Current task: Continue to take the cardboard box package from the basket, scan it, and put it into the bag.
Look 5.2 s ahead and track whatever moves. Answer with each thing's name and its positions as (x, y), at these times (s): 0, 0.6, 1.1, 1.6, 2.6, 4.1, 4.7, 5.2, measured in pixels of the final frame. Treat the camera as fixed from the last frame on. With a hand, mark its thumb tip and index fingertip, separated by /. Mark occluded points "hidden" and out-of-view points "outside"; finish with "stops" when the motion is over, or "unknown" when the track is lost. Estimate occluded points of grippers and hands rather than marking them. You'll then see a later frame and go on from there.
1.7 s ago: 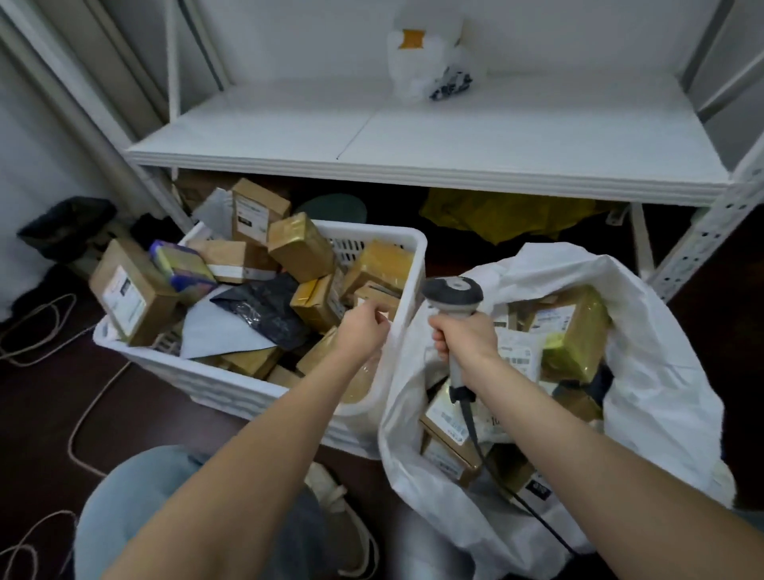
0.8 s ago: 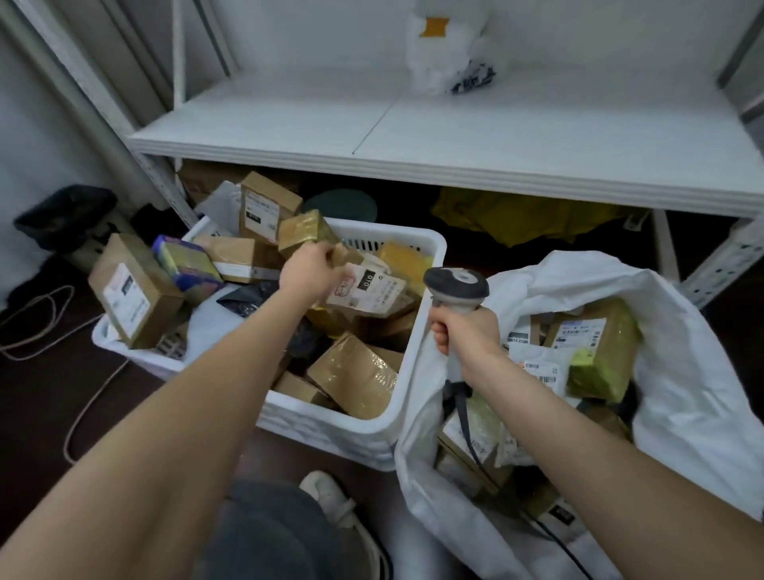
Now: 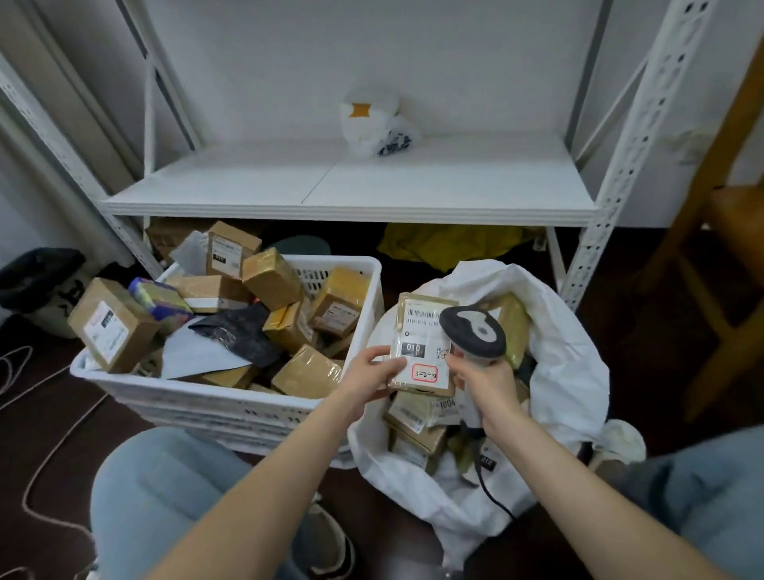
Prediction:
handheld barcode scanner: (472, 353) (472, 406) (471, 413) (477, 399) (428, 299) (452, 300) (494, 332) (501, 346)
small flat cardboard box with 010 label: (424, 343) (430, 369) (431, 372) (440, 368) (520, 365) stops
larger yellow-taped cardboard box: (339, 300) (339, 300) (339, 300) (339, 300) (339, 300) (373, 298) (418, 317) (438, 339)
left hand: (403, 364)/(397, 353) (418, 399)/(406, 385) (416, 400)/(406, 386) (424, 389)/(412, 376) (369, 316)/(373, 311) (335, 299)/(314, 287) (381, 332)/(379, 335) (411, 357)/(408, 372)
right hand: (446, 358)/(453, 349) (445, 403)/(447, 420) (444, 416)/(446, 433) (452, 398)/(455, 411) (410, 304)/(412, 313) (424, 295)/(436, 296) (458, 335)/(470, 335) (473, 365)/(483, 350)

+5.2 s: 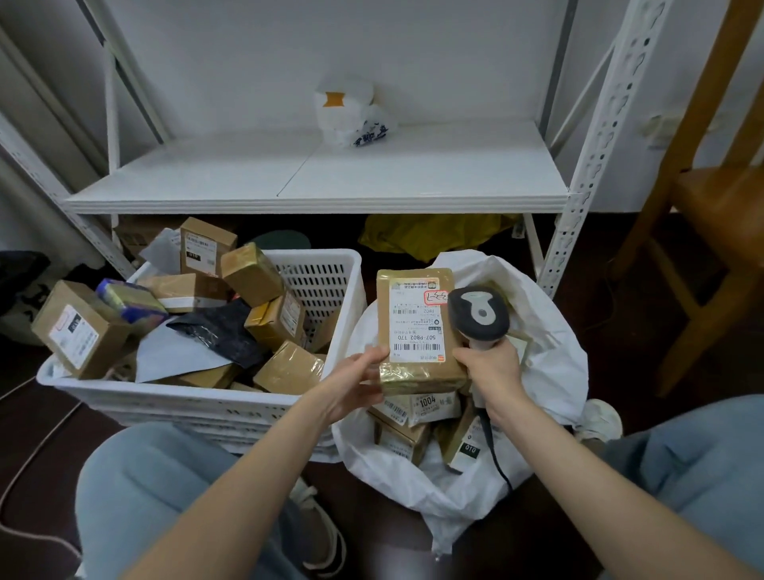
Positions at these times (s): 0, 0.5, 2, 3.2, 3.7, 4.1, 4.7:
handheld barcode scanner: (480, 332) (471, 413) (505, 359) (435, 304) (409, 299) (532, 325) (584, 378)
larger yellow-taped cardboard box: (419, 329) (410, 326) (394, 326) (438, 299) (404, 313) (412, 296) (412, 296)
large white woven sack: (460, 385) (460, 385) (460, 385) (466, 354) (460, 366) (451, 371) (431, 367)
left hand: (392, 348)/(390, 363) (400, 357)/(376, 358) (371, 338)/(359, 338) (371, 260)/(368, 270) (370, 282)/(362, 267) (466, 326)/(462, 302) (507, 351)/(502, 330)
right hand: (453, 353)/(463, 338) (440, 422)/(445, 437) (476, 364)/(481, 376) (421, 316)/(440, 305) (397, 318)/(409, 307) (511, 337)/(523, 333) (565, 388)/(576, 389)

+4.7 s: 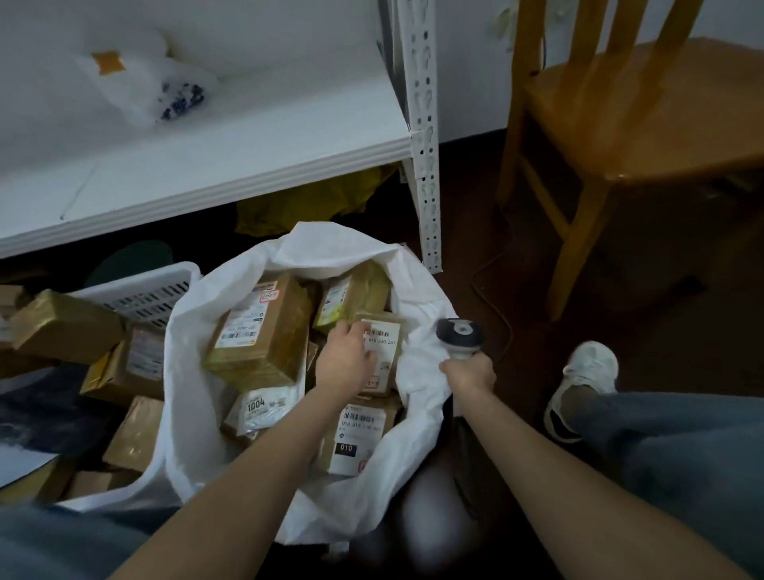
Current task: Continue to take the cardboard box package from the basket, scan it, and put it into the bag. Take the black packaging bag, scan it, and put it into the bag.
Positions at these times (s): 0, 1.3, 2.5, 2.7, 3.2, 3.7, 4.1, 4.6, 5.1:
handheld barcode scanner: (460, 347) (378, 182) (387, 218) (380, 215) (327, 298) (334, 286) (271, 336) (70, 407) (30, 392)
small flat cardboard box with 010 label: (376, 353) (327, 355) stops
large white woven sack: (308, 377) (304, 356) (310, 356) (310, 359) (321, 357) (329, 355) (327, 356) (348, 346) (348, 346)
left hand: (371, 345)/(365, 320) (61, 273)/(89, 293) (139, 342)/(110, 294) (131, 347)/(94, 296) (193, 374)/(171, 317) (190, 359)/(168, 314) (198, 395)/(174, 346) (48, 464)/(8, 433) outside
right hand: (441, 366)/(456, 358) (377, 213)/(394, 201) (392, 239)/(404, 235) (384, 241)/(400, 232) (338, 317)/(340, 319) (336, 307)/(346, 304) (257, 359)/(261, 363) (48, 436)/(50, 436) (13, 413)/(6, 417)

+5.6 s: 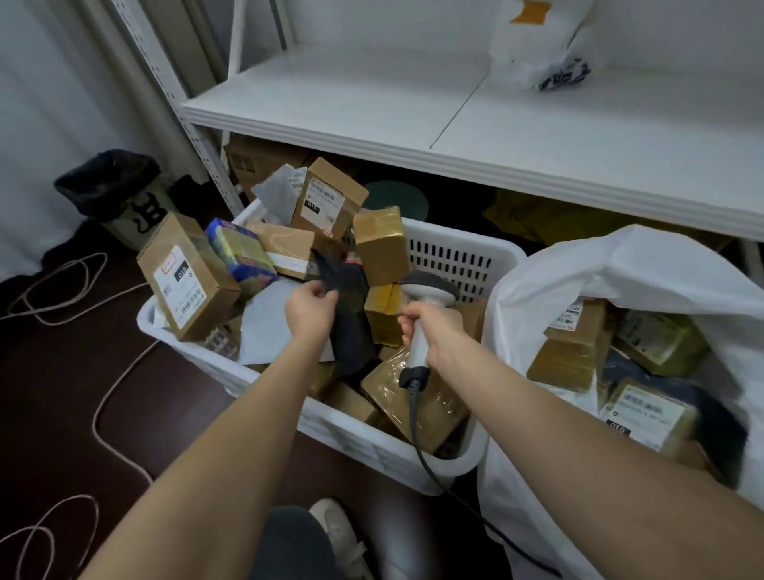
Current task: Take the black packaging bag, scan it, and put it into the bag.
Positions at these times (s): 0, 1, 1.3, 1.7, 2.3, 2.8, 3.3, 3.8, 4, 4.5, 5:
handheld barcode scanner: (425, 309) (721, 403) (663, 373) (724, 363) outside outside outside (587, 381) (581, 383) outside outside
black plastic mailer bag: (345, 311) (523, 352) (520, 350) (507, 332) (627, 310) (678, 327) (581, 359) (535, 387) (527, 392) (628, 380) (638, 449)
left hand: (332, 291)/(324, 284) (566, 474)/(591, 461) (514, 341)/(477, 288) (505, 293)/(500, 292) (737, 244)/(731, 240) (624, 344)/(527, 285) (546, 363)/(539, 360) (532, 372)/(525, 366) (530, 370)/(524, 391) (587, 378)/(591, 378) (587, 423)/(593, 426)
right hand: (399, 313)/(400, 316) (665, 401)/(673, 397) (619, 375)/(623, 372) (673, 360)/(681, 358) outside outside outside (551, 394)/(554, 376) (545, 394)/(547, 378) (751, 468)/(729, 477) outside

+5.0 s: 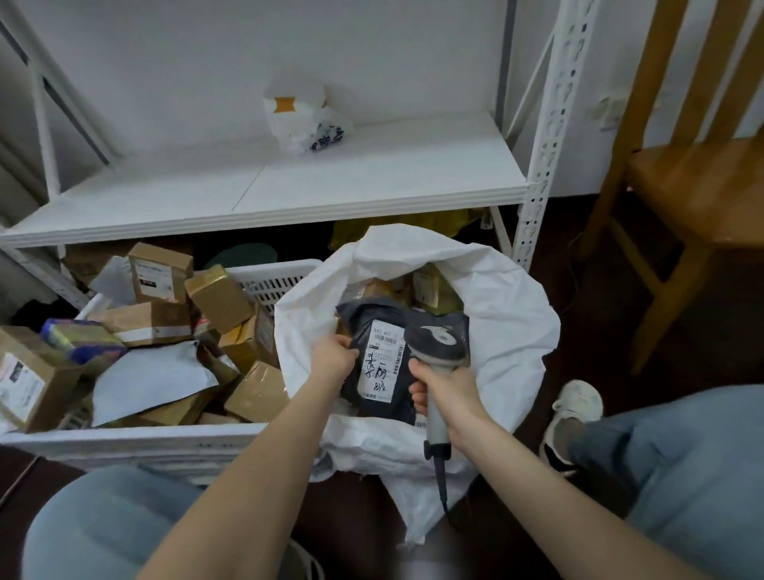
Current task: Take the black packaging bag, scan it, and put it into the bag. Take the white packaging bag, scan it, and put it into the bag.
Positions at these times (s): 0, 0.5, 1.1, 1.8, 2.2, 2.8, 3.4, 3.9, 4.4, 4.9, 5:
handheld barcode scanner: (437, 364) (431, 373) (427, 386) (430, 338) (390, 315) (234, 318) (219, 318) (236, 276) (315, 274) (372, 270) (392, 269)
white plastic mailer bag: (149, 380) (149, 380) (149, 380) (149, 380) (149, 380) (149, 380) (145, 373) (126, 298) (194, 333) (292, 306) (311, 291)
left hand: (356, 353)/(359, 353) (365, 340)/(364, 341) (362, 345)/(370, 343) (374, 366)/(365, 347) (323, 310)/(330, 305) (192, 393)/(171, 370) (190, 369)/(190, 364) (45, 256)/(53, 255) (168, 262)/(177, 262) (200, 227)/(209, 245) (207, 257)/(230, 275)
right hand: (409, 361)/(411, 379) (406, 373)/(407, 386) (405, 398)/(403, 410) (409, 344)/(408, 351) (368, 322)/(369, 329) (211, 329)/(216, 333) (198, 327)/(199, 330) (207, 284)/(215, 285) (273, 274)/(292, 276) (334, 283)/(342, 281) (354, 278)/(362, 275)

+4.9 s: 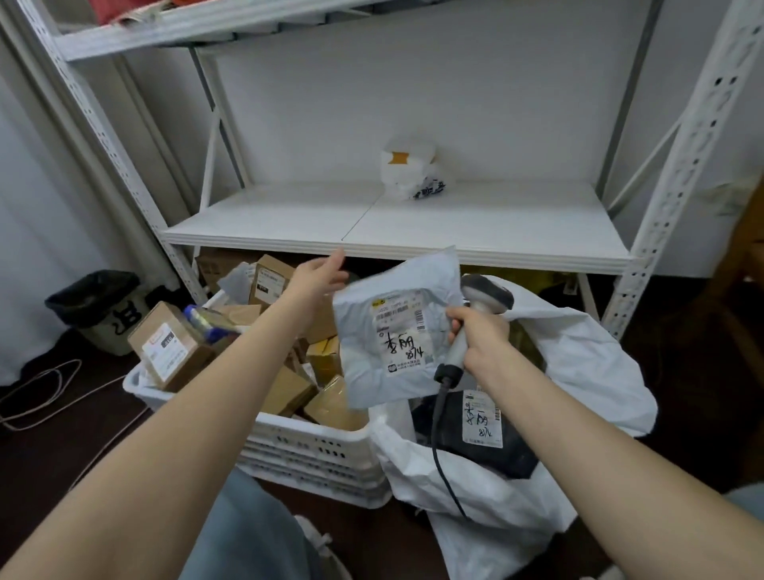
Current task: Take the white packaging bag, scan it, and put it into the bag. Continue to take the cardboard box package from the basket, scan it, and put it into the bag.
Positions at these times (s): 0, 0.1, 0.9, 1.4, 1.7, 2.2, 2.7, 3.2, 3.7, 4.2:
handheld barcode scanner: (477, 311) (496, 314) (498, 388) (496, 393) (499, 392) (536, 342) (484, 318) (354, 295) (362, 304) (367, 302)
white plastic mailer bag: (400, 329) (418, 319) (433, 360) (435, 363) (442, 363) (482, 405) (477, 383) stops
left hand: (347, 251)/(343, 266) (349, 275)/(353, 293) (418, 351)/(417, 357) (418, 353)/(419, 359) (424, 352)/(424, 359) (468, 375)/(460, 380) (419, 322)/(420, 319) (310, 325)/(298, 322) (330, 294)/(295, 289) (325, 300)/(310, 300)
right hand: (441, 316)/(448, 315) (459, 315)/(467, 313) (471, 399)/(471, 402) (472, 407)/(470, 408) (472, 403)/(472, 406) (513, 348)/(514, 352) (466, 326)/(465, 329) (337, 298)/(336, 301) (348, 306)/(348, 309) (350, 304)/(350, 306)

